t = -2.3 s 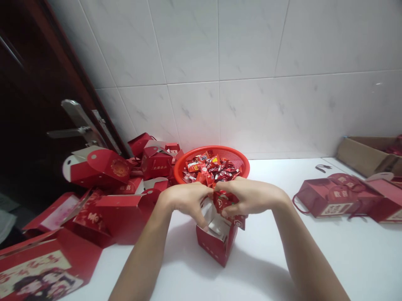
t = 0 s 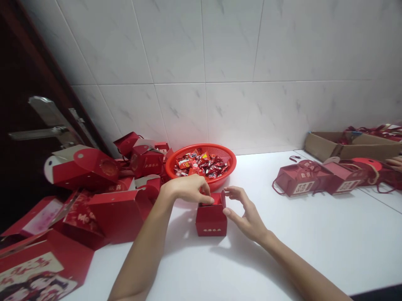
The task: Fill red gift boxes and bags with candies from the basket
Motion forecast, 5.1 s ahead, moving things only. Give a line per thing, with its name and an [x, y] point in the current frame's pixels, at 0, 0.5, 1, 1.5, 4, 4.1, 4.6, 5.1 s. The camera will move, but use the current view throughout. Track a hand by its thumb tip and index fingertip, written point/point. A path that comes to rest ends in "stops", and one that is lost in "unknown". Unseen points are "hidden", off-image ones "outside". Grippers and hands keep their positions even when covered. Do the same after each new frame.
small red gift box: [212, 216] [217, 217] [217, 218] [218, 217] [348, 197] stops
red gift bag with window: [118, 217] [118, 217] [118, 217] [118, 217] [140, 223] [144, 223] [205, 227] [213, 190]
left hand: [212, 204]/[207, 205] [211, 205]/[205, 205] [222, 211]/[208, 207] [216, 214]/[212, 199] [129, 161]/[126, 155] [137, 156]/[136, 150] [205, 180]/[198, 190] [204, 171]/[206, 175]
right hand: [223, 208]/[225, 190] [228, 206]/[225, 190] [225, 208]/[220, 198] [218, 214]/[220, 199] [129, 207]/[129, 200] [139, 205]/[138, 196] [200, 200]/[193, 205] [194, 208]/[186, 204]

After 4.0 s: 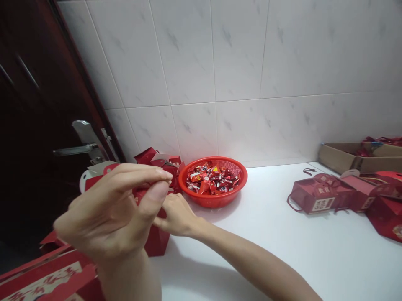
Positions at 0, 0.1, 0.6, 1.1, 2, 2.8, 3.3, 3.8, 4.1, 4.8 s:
red gift bag with window: [156, 236] [160, 236] [221, 244] [227, 204] [221, 221] [221, 230] stops
handful of red and white wrapped candies: hidden hidden hidden hidden hidden hidden [222, 165] [223, 166] [233, 166] [232, 167]
left hand: [166, 178]/[168, 174] [170, 174]/[172, 169] [220, 194]/[213, 204] [218, 184]/[220, 189] [221, 180]/[221, 187] [220, 205]/[222, 205] [221, 171]/[220, 172] [224, 172]/[222, 179] [218, 182]/[217, 186] [215, 170]/[216, 168]
right hand: [149, 219]/[149, 212] [158, 217]/[157, 209] [216, 214]/[210, 220] [210, 222]/[202, 218] [229, 190]/[223, 178] [221, 176]/[222, 180] [223, 165]/[221, 166] [220, 164]/[221, 166] [230, 158]/[232, 159] [230, 159]/[230, 160]

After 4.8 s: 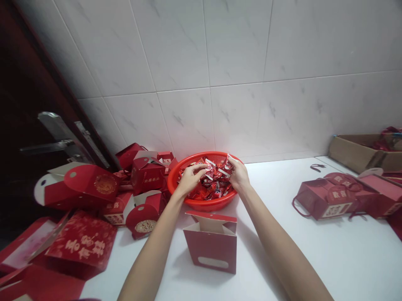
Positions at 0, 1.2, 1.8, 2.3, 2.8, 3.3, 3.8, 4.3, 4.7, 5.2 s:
handful of red and white wrapped candies: [229, 166] [217, 170] [228, 166] [218, 170] [226, 167] [232, 169] [227, 166] [226, 166] [225, 166] [233, 165]
left hand: [208, 170]/[210, 167] [204, 172]/[210, 171] [212, 198]/[219, 182] [211, 177]/[209, 161] [206, 187]/[209, 181] [195, 167]/[192, 160] [202, 193]/[200, 180] [204, 175]/[203, 169] [193, 164]/[188, 160] [202, 182]/[202, 186]
right hand: [226, 156]/[227, 158] [216, 161]/[217, 163] [225, 156]/[227, 161] [215, 162]/[216, 165] [226, 155]/[228, 160] [231, 161]/[233, 160] [225, 161]/[228, 160] [223, 161]/[226, 161] [222, 162]/[224, 161] [234, 158]/[236, 159]

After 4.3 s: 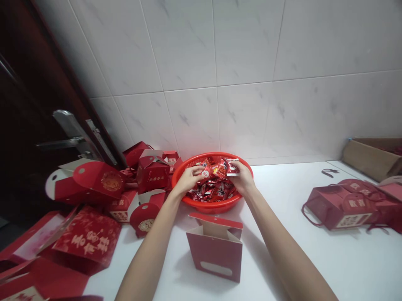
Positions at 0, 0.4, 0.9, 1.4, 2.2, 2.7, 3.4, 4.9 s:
handful of red and white wrapped candies: [231, 168] [230, 168] [238, 167] [240, 166] [237, 167] [222, 168] [219, 170] [224, 170]
left hand: [208, 176]/[207, 170] [197, 165]/[193, 161] [206, 183]/[206, 187] [208, 195]/[209, 198] [208, 172]/[204, 177] [209, 170]/[202, 175] [210, 168]/[202, 173] [202, 180]/[201, 177]
right hand: [228, 162]/[231, 162] [227, 163]/[229, 163] [239, 160]/[241, 161] [244, 160]/[244, 161] [240, 160]/[240, 161] [221, 165]/[221, 163] [217, 169]/[216, 166] [219, 169]/[220, 166]

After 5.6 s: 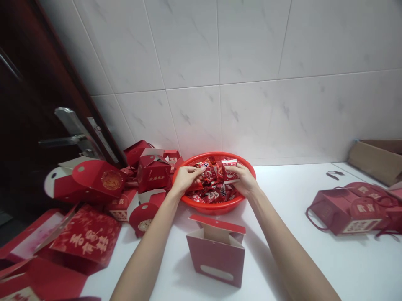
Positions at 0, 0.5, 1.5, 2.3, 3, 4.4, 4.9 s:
handful of red and white wrapped candies: [229, 170] [228, 171] [233, 170] [224, 169] [250, 174] [220, 219] [218, 225]
left hand: [209, 168]/[203, 176] [209, 167]/[199, 179] [205, 198]/[208, 190] [204, 170]/[201, 163] [211, 222]/[219, 226] [209, 250]/[221, 228] [209, 248]/[222, 227]
right hand: [224, 167]/[225, 164] [223, 168]/[223, 164] [227, 163]/[230, 161] [221, 162]/[219, 160] [244, 177]/[238, 166] [217, 225]/[206, 225] [222, 235]/[219, 233]

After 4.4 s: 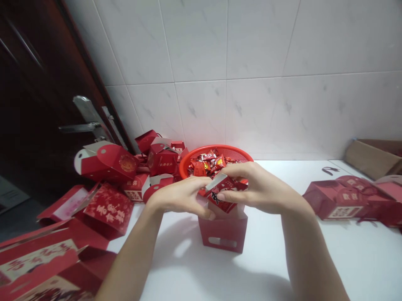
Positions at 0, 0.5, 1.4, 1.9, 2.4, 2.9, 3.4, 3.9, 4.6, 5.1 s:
red gift bag with window: [223, 227] [222, 227] [225, 211] [225, 218] [226, 217] [227, 214] [227, 215] [229, 218] outside outside
handful of red and white wrapped candies: [224, 191] [221, 196] [226, 232] [225, 239] [226, 237] [225, 232] [226, 231] [229, 234] outside outside
left hand: [213, 216]/[222, 203] [213, 216]/[223, 202] [219, 189]/[222, 186] [218, 201]/[229, 189] [212, 192]/[226, 183] [221, 190]/[222, 190] [221, 196]/[222, 196] [222, 193]/[227, 188] [221, 192]/[222, 186] [219, 196]/[222, 189]
right hand: [221, 195]/[212, 195] [224, 204]/[222, 202] [233, 184]/[229, 176] [242, 203]/[238, 186] [240, 195]/[240, 191] [245, 188]/[241, 187] [241, 192]/[241, 190] [242, 194]/[242, 188] outside unknown

